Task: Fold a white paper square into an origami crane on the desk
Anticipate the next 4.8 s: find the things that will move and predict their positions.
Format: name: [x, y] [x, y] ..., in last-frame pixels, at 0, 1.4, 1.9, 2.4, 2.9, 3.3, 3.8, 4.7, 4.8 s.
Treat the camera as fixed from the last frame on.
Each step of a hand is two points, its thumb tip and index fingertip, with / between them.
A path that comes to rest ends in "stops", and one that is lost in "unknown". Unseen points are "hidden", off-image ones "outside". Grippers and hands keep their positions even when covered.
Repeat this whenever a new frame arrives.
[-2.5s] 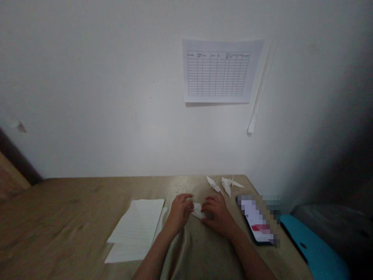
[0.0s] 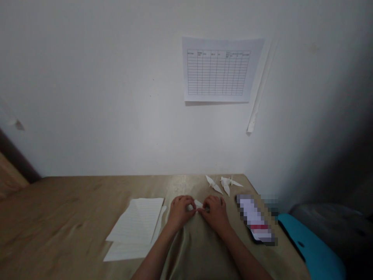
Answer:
left hand: [194, 211]/[195, 209] [191, 213]/[195, 210] [196, 211]/[195, 210] [192, 212]/[195, 210] [192, 211]/[194, 210] [195, 211]/[195, 209] [190, 213]/[194, 206] [190, 207]/[193, 200] [192, 209]/[194, 201]
right hand: [201, 208]/[204, 209] [211, 210]/[203, 207] [202, 211]/[201, 206] [211, 210]/[201, 206] [206, 209]/[201, 206] [201, 211]/[201, 204] [209, 210]/[203, 205] [203, 211]/[203, 214] [205, 209]/[202, 209]

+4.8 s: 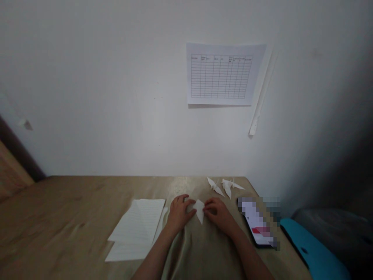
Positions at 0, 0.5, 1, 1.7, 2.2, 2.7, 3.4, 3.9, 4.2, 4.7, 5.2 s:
white folded origami paper: [199, 210] [202, 211] [201, 212] [202, 213] [201, 213] [202, 212] [201, 216] stops
left hand: [193, 211]/[195, 203] [196, 211]/[197, 204] [197, 214]/[199, 203] [197, 214]/[200, 203] [195, 214]/[200, 201] [197, 213]/[200, 200] [195, 210]/[198, 207] [194, 212]/[197, 213] [196, 211]/[197, 212] [196, 211]/[198, 209] [194, 216]/[197, 212]
right hand: [206, 211]/[203, 212] [205, 212]/[203, 202] [207, 211]/[202, 203] [208, 212]/[201, 202] [207, 210]/[202, 202] [206, 208]/[204, 204] [206, 210]/[205, 209] [209, 210]/[205, 212] [204, 210]/[204, 210] [204, 210]/[204, 208] [210, 210]/[204, 211]

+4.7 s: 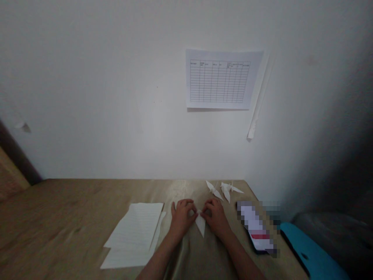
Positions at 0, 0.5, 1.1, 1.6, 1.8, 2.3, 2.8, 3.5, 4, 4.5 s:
left hand: [195, 215]/[196, 213] [193, 221]/[196, 216] [193, 221]/[198, 217] [195, 221]/[197, 220] [195, 220]/[197, 219] [193, 220]/[194, 220] [192, 217]/[198, 212] [196, 224]/[200, 215] [193, 221]/[195, 217] [195, 222]/[198, 216]

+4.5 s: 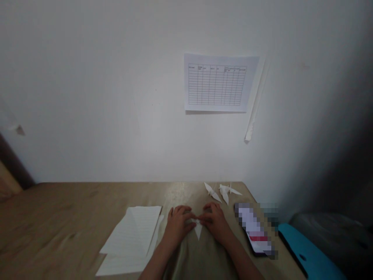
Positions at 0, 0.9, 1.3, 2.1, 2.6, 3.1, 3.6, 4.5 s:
left hand: [193, 225]/[197, 219] [192, 222]/[191, 220] [191, 222]/[190, 219] [193, 223]/[196, 215] [194, 220]/[194, 217] [188, 225]/[195, 218] [190, 226]/[195, 218] [194, 232]/[195, 229]

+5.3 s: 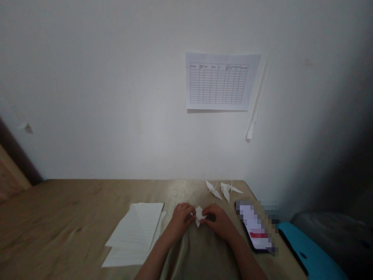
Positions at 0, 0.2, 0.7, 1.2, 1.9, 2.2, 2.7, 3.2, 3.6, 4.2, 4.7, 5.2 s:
left hand: [195, 217]/[196, 217] [195, 216]/[196, 216] [198, 223]/[196, 215] [194, 222]/[198, 210] [195, 215]/[195, 211] [192, 215]/[194, 211] [191, 217]/[194, 209] [191, 217]/[194, 210] [192, 216]/[195, 210] [195, 221]/[194, 209] [201, 230]/[195, 208] [200, 228]/[195, 208]
right hand: [201, 222]/[202, 216] [202, 220]/[202, 216] [206, 219]/[201, 215] [207, 218]/[202, 212] [201, 213]/[202, 211] [206, 214]/[204, 212] [207, 215]/[203, 211] [211, 221]/[202, 210] [209, 219]/[203, 211] [206, 220]/[202, 209] [205, 217]/[201, 207] [204, 215]/[200, 207]

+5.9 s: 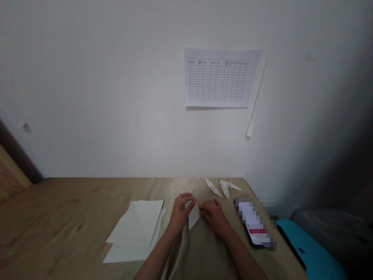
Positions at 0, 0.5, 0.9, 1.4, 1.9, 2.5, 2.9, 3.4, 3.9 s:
white folded origami paper: [194, 214] [193, 217] [193, 218] [200, 215] [200, 217] [198, 219] [197, 219] [199, 221] [197, 217]
left hand: [194, 202]/[195, 200] [196, 202]/[195, 202] [196, 202]/[196, 202] [196, 206]/[196, 207] [197, 208]/[197, 207] [198, 206]/[196, 207] [196, 202]/[197, 203] [199, 206]/[197, 206] [195, 203]/[194, 203]

